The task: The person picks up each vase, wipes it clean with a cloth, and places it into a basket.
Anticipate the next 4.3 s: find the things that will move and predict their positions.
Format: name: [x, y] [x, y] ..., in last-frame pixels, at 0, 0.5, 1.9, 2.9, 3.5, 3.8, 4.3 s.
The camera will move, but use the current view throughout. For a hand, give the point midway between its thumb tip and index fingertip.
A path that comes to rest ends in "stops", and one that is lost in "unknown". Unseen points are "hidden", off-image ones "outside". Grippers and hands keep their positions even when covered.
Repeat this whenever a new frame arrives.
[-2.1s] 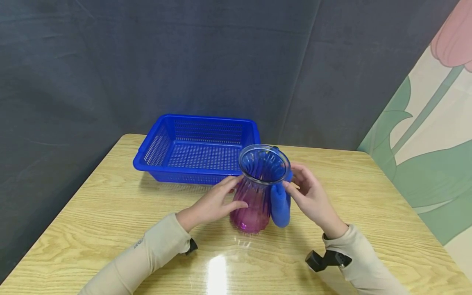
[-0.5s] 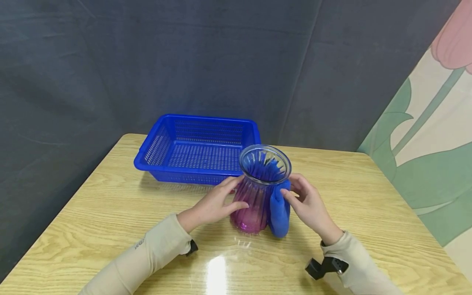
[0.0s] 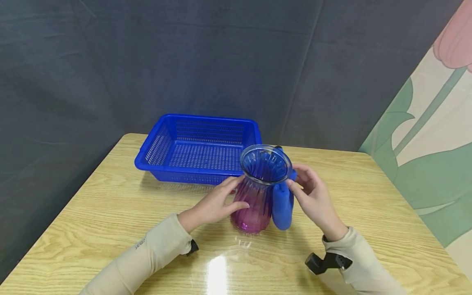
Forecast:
right hand: [292, 175] [296, 171] [287, 184] [289, 180] [295, 171] stops

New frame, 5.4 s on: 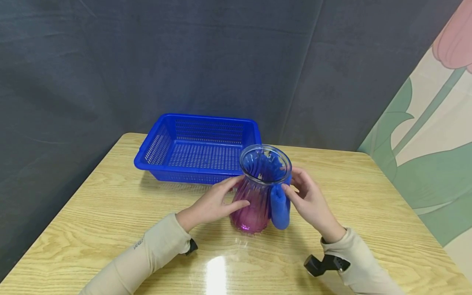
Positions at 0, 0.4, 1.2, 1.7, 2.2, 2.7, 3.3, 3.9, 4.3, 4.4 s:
right hand: [287, 178] [287, 180] [285, 186] [287, 183] [291, 175] [295, 170] [291, 174] [288, 179] [287, 182] [286, 183]

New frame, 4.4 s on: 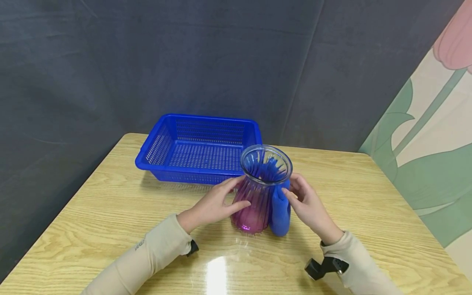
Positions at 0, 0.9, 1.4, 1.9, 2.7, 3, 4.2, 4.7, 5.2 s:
blue cloth: [280, 206] [282, 205] [282, 199] [286, 193] [284, 196] [282, 198] [281, 205] stops
right hand: [287, 183] [288, 182] [291, 176] [297, 169] [291, 174] [288, 176] [286, 183] stops

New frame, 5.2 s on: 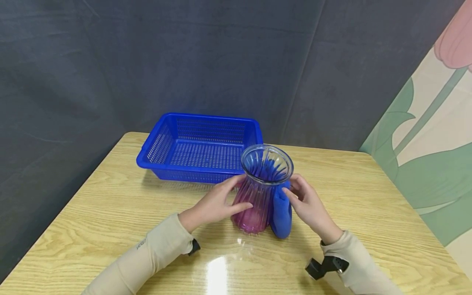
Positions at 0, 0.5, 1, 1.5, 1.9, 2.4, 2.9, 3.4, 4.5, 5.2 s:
blue cloth: [282, 206] [284, 199] [287, 192] [289, 189] [285, 194] [283, 199] [282, 202] [282, 205] [282, 206] [284, 197]
right hand: [287, 184] [292, 175] [298, 168] [300, 166] [294, 171] [290, 176] [289, 179] [288, 183] [288, 182] [294, 173]

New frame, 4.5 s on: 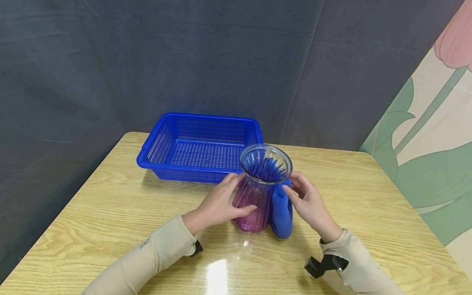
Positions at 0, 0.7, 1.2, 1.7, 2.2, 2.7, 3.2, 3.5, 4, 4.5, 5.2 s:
blue cloth: [282, 206] [284, 196] [289, 189] [286, 191] [284, 197] [283, 200] [281, 205] [281, 206] [283, 204] [284, 197] [286, 194]
right hand: [288, 182] [293, 173] [301, 165] [297, 169] [292, 174] [289, 178] [289, 183] [288, 184] [289, 181] [294, 173] [295, 170]

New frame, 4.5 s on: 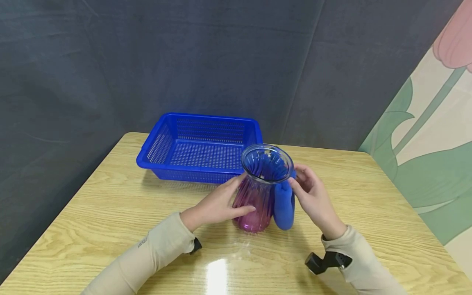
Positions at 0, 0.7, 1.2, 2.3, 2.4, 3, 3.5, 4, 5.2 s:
blue cloth: [284, 197] [286, 193] [283, 201] [281, 208] [281, 208] [282, 201] [287, 190] [284, 193] [280, 206]
right hand: [293, 173] [295, 170] [289, 178] [287, 186] [287, 185] [290, 176] [299, 166] [295, 169] [286, 182]

